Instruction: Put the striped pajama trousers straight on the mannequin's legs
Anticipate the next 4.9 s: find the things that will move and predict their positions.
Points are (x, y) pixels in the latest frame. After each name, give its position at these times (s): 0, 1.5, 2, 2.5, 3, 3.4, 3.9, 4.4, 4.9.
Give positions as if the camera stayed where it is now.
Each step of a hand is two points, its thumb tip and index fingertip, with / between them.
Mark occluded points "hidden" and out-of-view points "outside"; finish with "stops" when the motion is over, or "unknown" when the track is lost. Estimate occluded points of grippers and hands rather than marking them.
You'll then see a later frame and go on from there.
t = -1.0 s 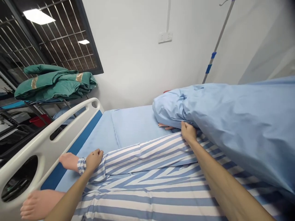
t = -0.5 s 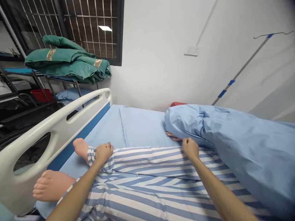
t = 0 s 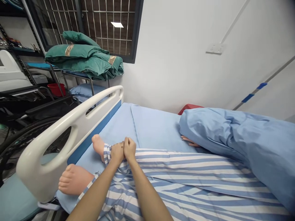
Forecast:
blue and white striped pajama trousers: (173, 187) (177, 184) (179, 182) (180, 181) (181, 182) (183, 184) (185, 184) (187, 184) (192, 186)
right hand: (125, 137)/(126, 145) (134, 138)/(131, 144) (138, 136)/(136, 144) (140, 139)/(137, 145) (146, 136)/(144, 143) (146, 138)/(145, 145) (157, 137)/(156, 143) (159, 138)/(157, 146) (92, 139)/(95, 144)

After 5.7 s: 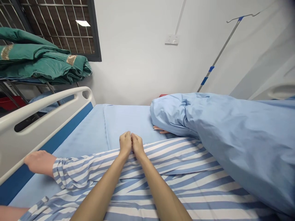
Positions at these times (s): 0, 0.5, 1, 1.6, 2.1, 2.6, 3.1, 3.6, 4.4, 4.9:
blue and white striped pajama trousers: (150, 178) (151, 177) (156, 179) (156, 179) (163, 181) (161, 180) (167, 180) (167, 181) (170, 180) (172, 181)
left hand: (129, 133)/(130, 141) (135, 138)/(136, 146) (140, 134)/(140, 141) (143, 135)/(143, 143) (156, 127)/(155, 134) (154, 132)/(155, 140) (164, 128)/(163, 135) (166, 132)/(167, 139) (172, 130)/(175, 137) (175, 129)/(176, 136)
right hand: (91, 132)/(88, 144) (136, 132)/(136, 137) (145, 134)/(143, 142) (145, 133)/(147, 141) (157, 131)/(155, 137) (156, 130)/(157, 138) (166, 128)/(164, 135) (170, 127)/(170, 136) (176, 126)/(169, 131) (177, 128)/(172, 133)

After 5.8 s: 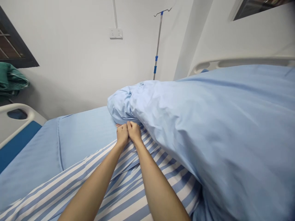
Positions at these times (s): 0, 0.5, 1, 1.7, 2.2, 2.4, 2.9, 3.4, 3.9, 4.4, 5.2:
blue and white striped pajama trousers: (121, 180) (107, 184) (93, 189) outside (55, 215) (61, 211) (67, 205) (73, 200) (74, 201) (76, 202) (86, 198)
left hand: (126, 125)/(128, 131) (24, 180)/(18, 196) (5, 201)/(14, 202) unknown
right hand: (129, 122)/(127, 128) (126, 124)/(126, 130) (117, 132)/(120, 136) outside outside/(1, 202) outside/(7, 198) outside/(0, 206) (16, 178)/(19, 189) (9, 182)/(16, 192) (33, 167)/(34, 178) (38, 171)/(40, 181)

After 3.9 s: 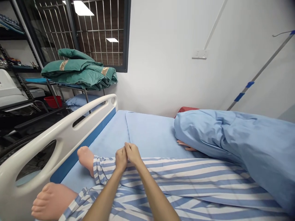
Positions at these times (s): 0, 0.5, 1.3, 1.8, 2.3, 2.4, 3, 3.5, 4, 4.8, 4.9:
blue and white striped pajama trousers: (168, 190) (174, 194) (177, 196) (179, 197) (183, 198) (184, 198) (187, 202) (191, 201) (189, 200) (198, 202) (196, 201)
left hand: (125, 146)/(128, 154) (137, 142)/(137, 152) (137, 147)/(139, 155) (143, 146)/(145, 155) (149, 147)/(149, 157) (151, 145)/(151, 154) (155, 147)/(156, 156) (160, 145)/(161, 154) (162, 148)/(163, 157) (177, 147)/(178, 155) (177, 148)/(179, 157)
right hand: (126, 144)/(126, 153) (138, 143)/(135, 150) (140, 147)/(138, 155) (147, 144)/(145, 152) (152, 147)/(149, 155) (155, 147)/(151, 155) (147, 144)/(145, 154) (163, 146)/(160, 154) (167, 145)/(166, 153) (186, 146)/(183, 154) (186, 146)/(184, 154)

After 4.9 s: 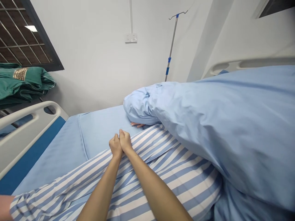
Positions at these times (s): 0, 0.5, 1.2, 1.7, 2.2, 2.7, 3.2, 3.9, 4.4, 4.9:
blue and white striped pajama trousers: (132, 173) (132, 174) (136, 173) (140, 171) (139, 173) (141, 171) (142, 170) (144, 171) (136, 178) (117, 192)
left hand: (117, 134)/(119, 142) (119, 135)/(123, 143) (126, 131)/(130, 139) (132, 127)/(133, 133) (138, 127)/(139, 134) (140, 121)/(143, 126) (143, 125)/(144, 132) (147, 123)/(149, 128) (145, 127)/(147, 133) outside
right hand: (121, 129)/(121, 137) (122, 132)/(122, 140) (129, 129)/(129, 134) (135, 125)/(135, 132) (138, 122)/(136, 128) (145, 120)/(140, 125) (145, 120)/(141, 124) (149, 115)/(146, 121) (151, 117)/(148, 123) unknown

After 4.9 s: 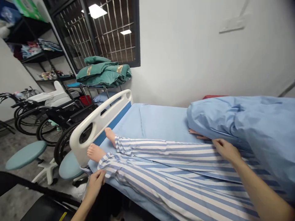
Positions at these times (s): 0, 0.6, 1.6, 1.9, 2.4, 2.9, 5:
blue and white striped pajama trousers: (175, 170) (160, 171) (164, 176) (162, 175) (170, 178) (178, 176) (153, 165)
left hand: (109, 168)/(105, 179) (98, 173)/(95, 179) (96, 164)/(91, 168) (95, 166)/(94, 169) (104, 163)/(109, 159) (113, 153)/(114, 154) (110, 145)/(112, 151)

